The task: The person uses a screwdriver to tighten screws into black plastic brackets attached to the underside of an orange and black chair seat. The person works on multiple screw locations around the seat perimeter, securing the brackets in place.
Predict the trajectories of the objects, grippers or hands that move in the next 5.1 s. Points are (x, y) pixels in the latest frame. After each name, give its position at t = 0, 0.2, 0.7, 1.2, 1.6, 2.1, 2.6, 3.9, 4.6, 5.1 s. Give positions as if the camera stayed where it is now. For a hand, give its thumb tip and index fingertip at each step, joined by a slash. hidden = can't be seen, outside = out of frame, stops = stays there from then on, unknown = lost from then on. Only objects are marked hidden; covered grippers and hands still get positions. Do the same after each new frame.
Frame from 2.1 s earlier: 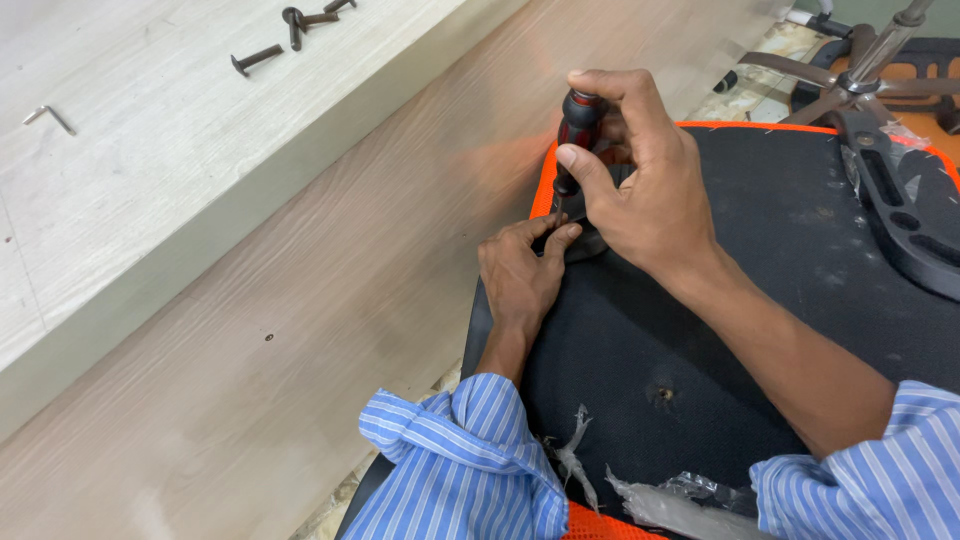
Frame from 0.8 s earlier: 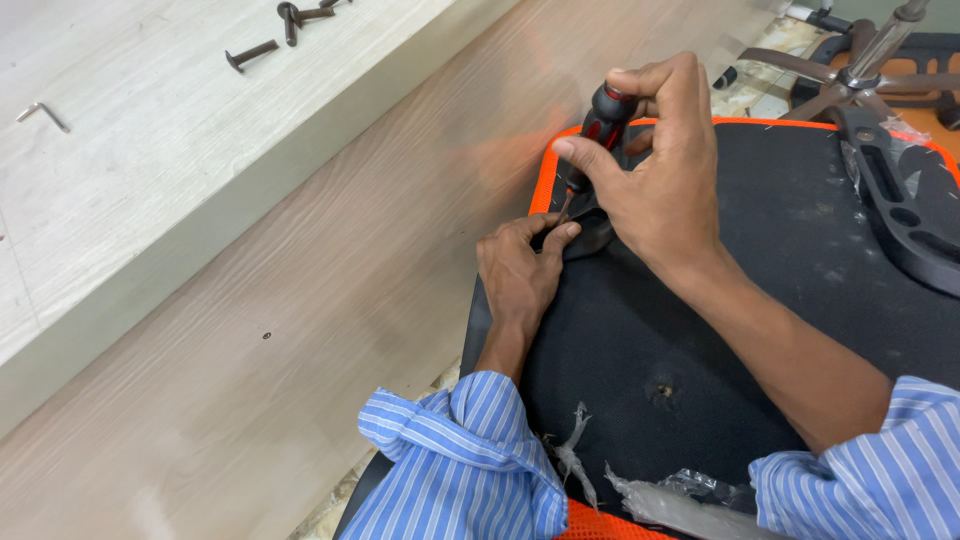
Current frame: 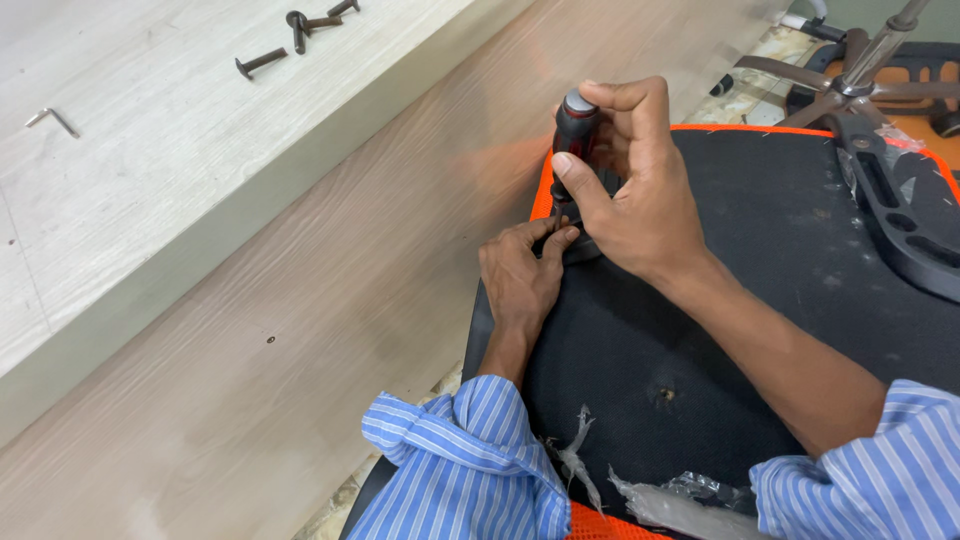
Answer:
black and red screwdriver: (570, 150) (576, 156) (593, 143) (580, 148) (600, 136) (560, 153) (550, 150) (591, 145) (585, 151) (587, 156)
right hand: (549, 162)/(591, 103) (537, 175)/(603, 106) (579, 151)/(620, 88) (569, 150)/(602, 85) (582, 142)/(631, 74) (537, 140)/(576, 97) (517, 159)/(559, 97) (562, 161)/(612, 88) (555, 160)/(593, 86) (553, 170)/(587, 101)

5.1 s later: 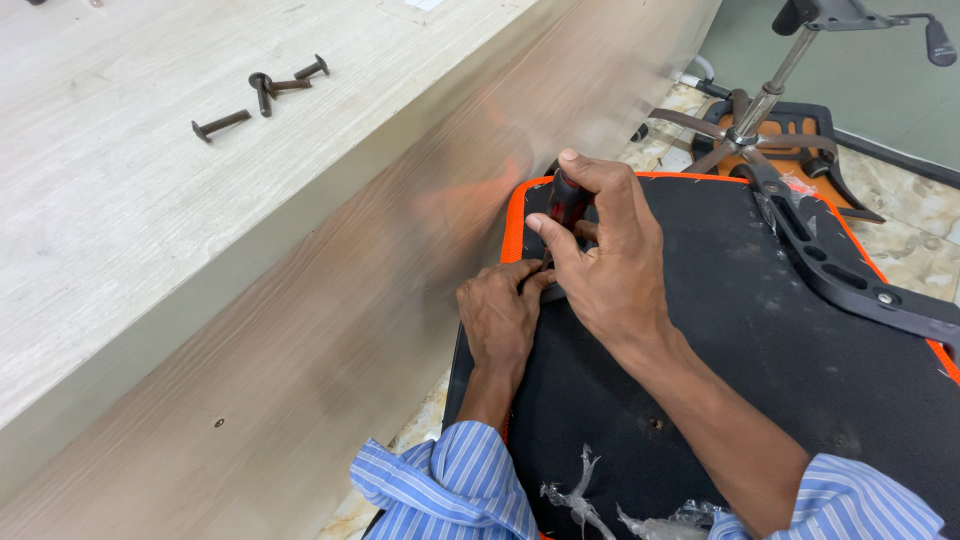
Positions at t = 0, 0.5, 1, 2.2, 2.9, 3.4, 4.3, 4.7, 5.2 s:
black and red screwdriver: (566, 207) (553, 183) (553, 177) (567, 183) (563, 193) (559, 190) (539, 191) (532, 187) (552, 183)
right hand: (532, 220)/(564, 157) (517, 201)/(558, 118) (517, 188)/(552, 104) (523, 186)/(569, 126) (531, 180)/(563, 149) (521, 197)/(569, 140) (506, 195)/(551, 139) (518, 191)/(527, 130) (525, 180)/(554, 126)

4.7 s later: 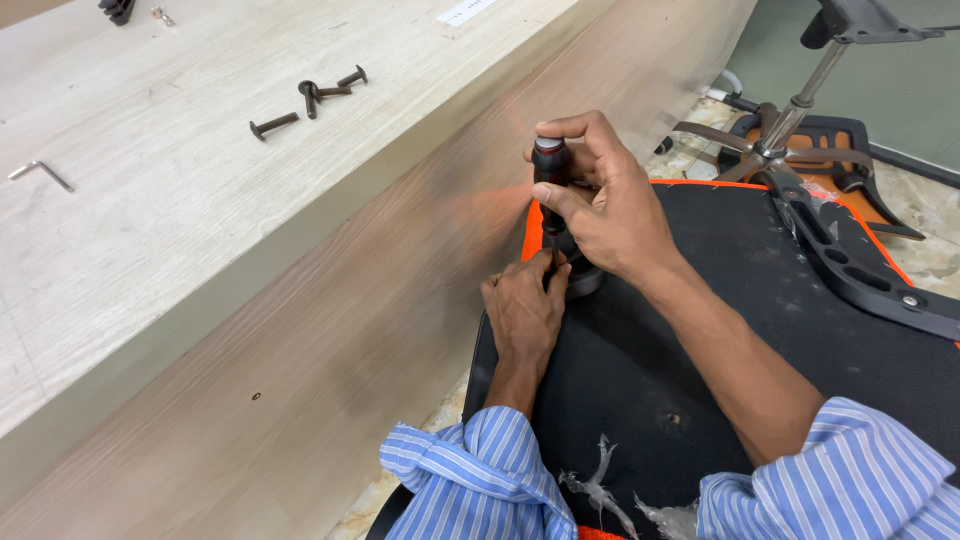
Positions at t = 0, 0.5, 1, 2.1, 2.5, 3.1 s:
black and red screwdriver: (550, 186) (569, 182) (572, 182) (566, 174) (578, 174) (583, 175)
left hand: (568, 267)/(557, 265) (567, 268)/(560, 252) (569, 266)/(556, 257) (566, 254)/(561, 237) (569, 256)/(562, 250) (573, 260)/(560, 258)
right hand: (538, 189)/(546, 133) (544, 179)/(571, 129) (538, 183)/(568, 130) (562, 182)/(567, 122) (544, 177)/(589, 132) (547, 182)/(587, 128)

